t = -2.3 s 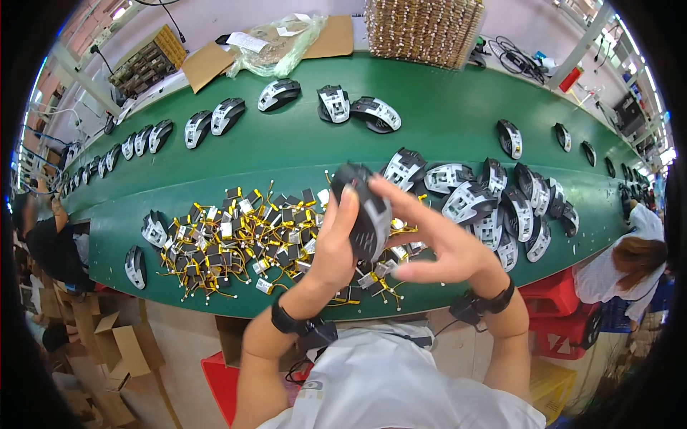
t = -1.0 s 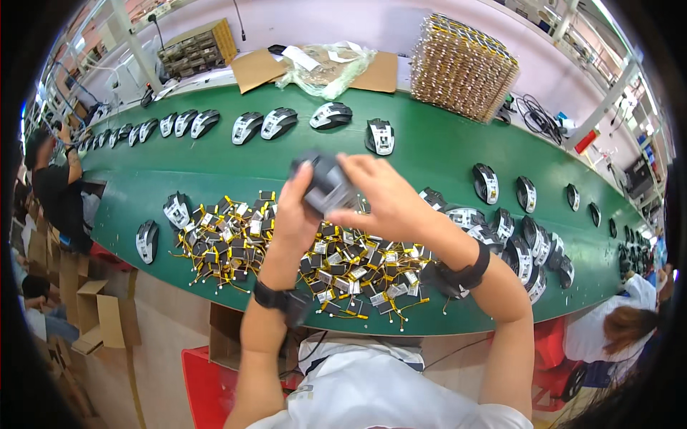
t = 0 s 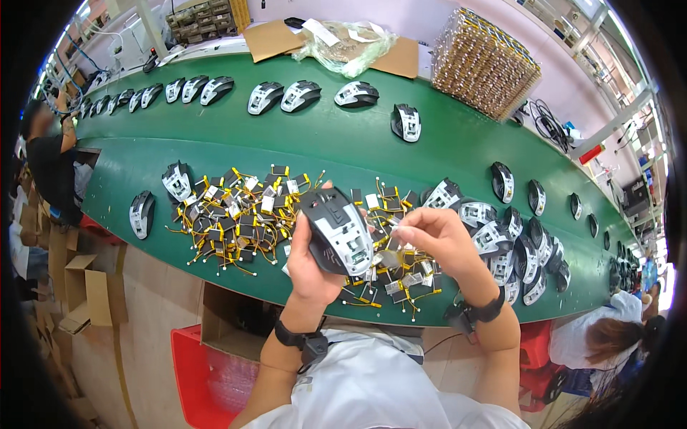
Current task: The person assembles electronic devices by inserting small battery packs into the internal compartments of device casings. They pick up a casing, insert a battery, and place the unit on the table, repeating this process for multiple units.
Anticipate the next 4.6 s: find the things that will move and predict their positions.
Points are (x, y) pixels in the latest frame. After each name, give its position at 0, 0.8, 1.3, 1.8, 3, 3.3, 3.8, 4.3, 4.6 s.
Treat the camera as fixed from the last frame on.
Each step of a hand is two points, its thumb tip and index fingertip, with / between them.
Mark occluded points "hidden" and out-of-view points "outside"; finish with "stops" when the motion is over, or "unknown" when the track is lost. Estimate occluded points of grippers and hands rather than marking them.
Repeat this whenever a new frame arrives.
black and silver mouse casing: (336, 231) (368, 239) (375, 248) (375, 243) (380, 250) (377, 248) (375, 240) (365, 231) (360, 230)
small battery pack with wires: (392, 257) (402, 288) hidden hidden hidden hidden (427, 256) (410, 266) (397, 256)
left hand: (294, 213)/(330, 186) (329, 214)/(368, 195) (343, 218)/(381, 206) (343, 218)/(379, 207) (342, 255)/(369, 197) (343, 249)/(367, 201) (341, 226)/(373, 196) (330, 221)/(359, 188) (325, 231)/(350, 190)
right hand: (401, 231)/(394, 232) (401, 277)/(409, 268) (401, 279)/(406, 269) (404, 283)/(406, 275) (401, 284)/(393, 289) (396, 281)/(389, 287) (432, 265)/(434, 239) (399, 268)/(402, 251) (404, 258)/(400, 246)

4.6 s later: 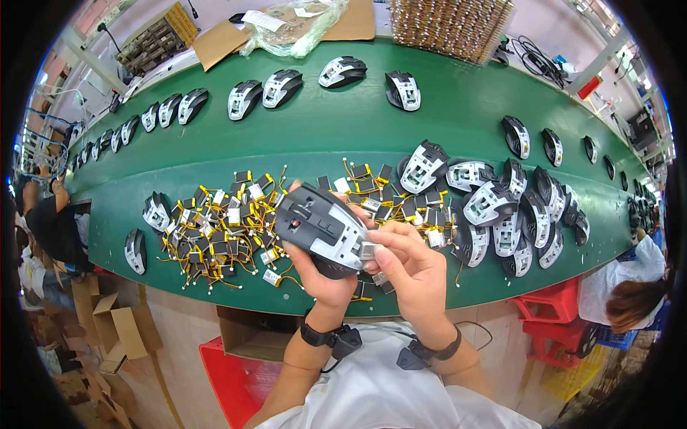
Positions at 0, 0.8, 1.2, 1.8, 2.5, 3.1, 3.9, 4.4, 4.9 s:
black and silver mouse casing: (322, 228) (320, 251) (315, 260) (346, 237) (348, 229) (352, 225) (441, 159) (492, 120) (492, 120)
black and silver mouse casing: (403, 90) (403, 90) (403, 90) (403, 90) (403, 90) (403, 90) (403, 90) (300, 155) (249, 241)
left hand: (279, 240)/(302, 186) (282, 272)/(294, 208) (271, 276)/(291, 212) (310, 226)/(358, 197) (311, 216)/(363, 197) (314, 211)/(361, 186) (308, 240)/(314, 202) (283, 195)/(289, 165) (231, 233)/(270, 195)
right hand: (377, 253)/(371, 239) (384, 256)/(390, 250) (374, 266)/(380, 258) (377, 276)/(393, 266) (378, 275)/(380, 262) (387, 287)/(401, 215) (454, 95)/(462, 88) (321, 183)/(327, 129) (347, 206)/(350, 203)

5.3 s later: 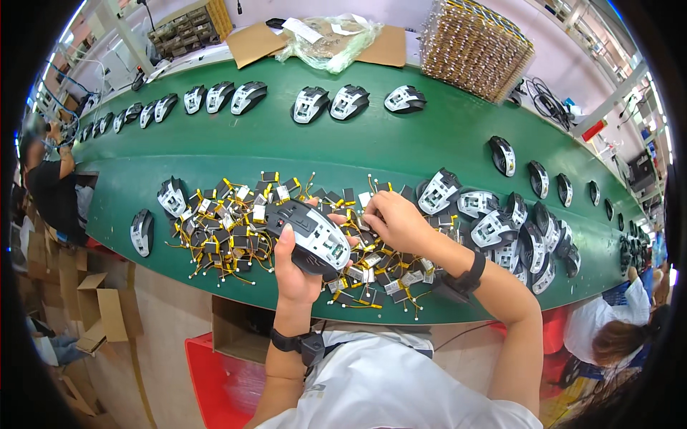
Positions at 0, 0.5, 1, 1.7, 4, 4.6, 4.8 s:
black and silver mouse casing: (309, 238) (351, 262) (348, 250) (342, 269) (334, 243) (334, 252) (344, 245)
small battery pack with wires: hidden (401, 249) (402, 272) hidden (389, 253) (389, 262) (383, 261)
left hand: (279, 226)/(316, 202) (343, 278)/(371, 217) (346, 268)/(360, 206) (361, 299)/(343, 210) (323, 238)/(358, 199) (344, 264)/(358, 197) (329, 243)/(366, 197)
right hand: (367, 217)/(373, 209) (403, 233)/(399, 236) (411, 259)/(409, 263) (384, 280)/(388, 281) (388, 262)/(396, 244) (398, 260)/(400, 256) (388, 272)/(395, 264)

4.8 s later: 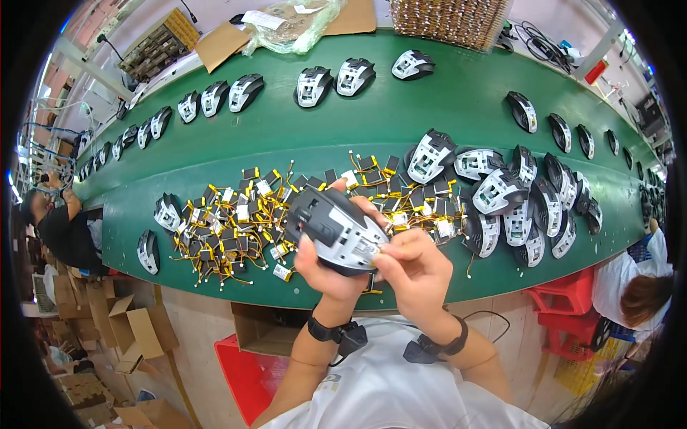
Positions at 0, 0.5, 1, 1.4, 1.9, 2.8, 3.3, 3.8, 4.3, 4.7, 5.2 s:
black and silver mouse casing: (338, 230) (345, 225) (340, 223) (333, 218) (345, 221) (502, 108) stops
black and silver mouse casing: (412, 65) (412, 65) (412, 65) (412, 65) (412, 65) (412, 65) (460, 46) (307, 133) (297, 241) (294, 243) (288, 237)
small battery pack with wires: (366, 250) (366, 252) (362, 242) (356, 229) (367, 241) hidden hidden hidden hidden hidden hidden
left hand: (296, 242)/(339, 181) (311, 215)/(367, 190) (303, 208)/(358, 181) (293, 209)/(340, 182) (306, 209)/(357, 180) (346, 213)/(346, 180) (303, 224)/(306, 198) (278, 211)/(313, 174) (254, 252)/(308, 195) (257, 251)/(306, 197) (256, 242)/(301, 196)
right hand: (374, 261)/(381, 252) (377, 268)/(382, 257) (376, 258)/(375, 243) (371, 264)/(361, 236) (403, 260)/(398, 225) (491, 104)/(505, 101) (409, 66)/(423, 59) (336, 172)/(311, 150) (385, 168)/(386, 161) (354, 160)/(360, 156) (349, 150)/(356, 146)

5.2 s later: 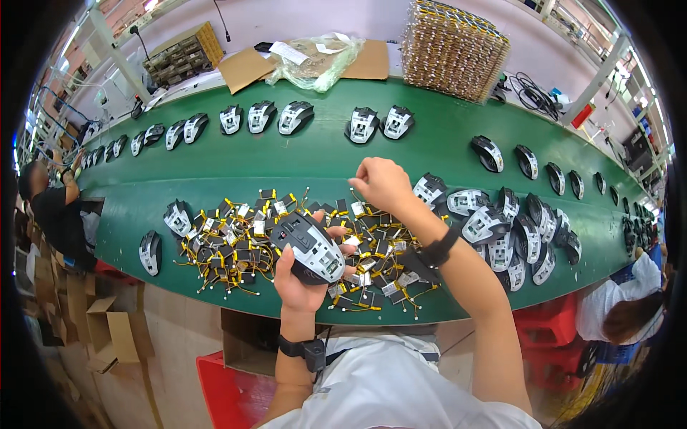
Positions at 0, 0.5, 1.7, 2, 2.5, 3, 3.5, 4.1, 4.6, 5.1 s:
black and silver mouse casing: (308, 248) (305, 251) (355, 239) (361, 245) (366, 245) (369, 244) (364, 244) (361, 244) (362, 242) (345, 250)
left hand: (281, 247)/(320, 216) (279, 249)/(318, 216) (328, 226)/(368, 215) (339, 227)/(374, 220) (347, 222)/(378, 223) (348, 220)/(381, 219) (341, 223)/(380, 220) (335, 224)/(376, 220) (341, 234)/(373, 216) (333, 262)/(361, 211)
right hand: (357, 185)/(364, 182) (345, 185)/(350, 183) (391, 272)/(389, 262) (403, 280)/(395, 269) (405, 292)/(412, 283) (411, 285)/(407, 274) (407, 275)/(399, 263) (396, 273)/(392, 262) (397, 278)/(392, 268) (385, 283)/(377, 284)

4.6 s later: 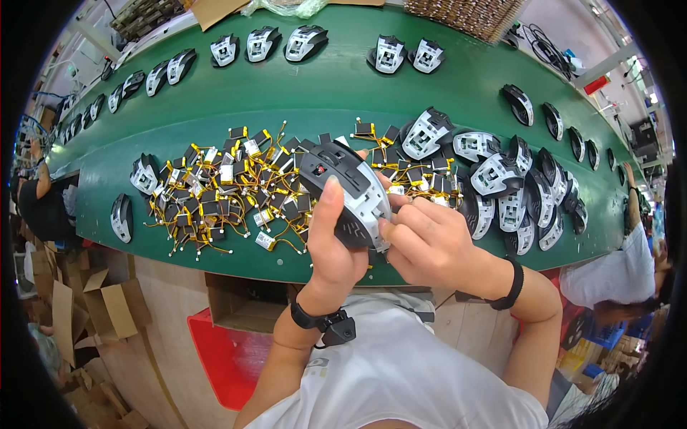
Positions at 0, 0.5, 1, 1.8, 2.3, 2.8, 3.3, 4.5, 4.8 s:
black and silver mouse casing: (346, 194) (324, 202) (335, 211) (337, 211) (332, 202) (331, 186) (341, 188) (359, 189) (359, 190)
small battery pack with wires: hidden hidden hidden hidden (379, 261) (380, 225) (368, 205) (378, 212) (383, 213)
left hand: (319, 182)/(363, 156) (305, 224)/(347, 149) (340, 259)/(353, 159) (334, 257)/(356, 156) (315, 233)/(348, 151) (296, 179)/(353, 151) (301, 171)/(359, 153) (327, 169)/(381, 160) (321, 170)/(377, 156)
right hand: (393, 236)/(387, 224) (377, 244)/(367, 244) (372, 239)/(364, 242) (377, 248)/(369, 251) (380, 249)/(364, 240) (379, 236)/(390, 208) (389, 231)/(376, 203) (403, 234)/(402, 216) (389, 221)/(396, 206)

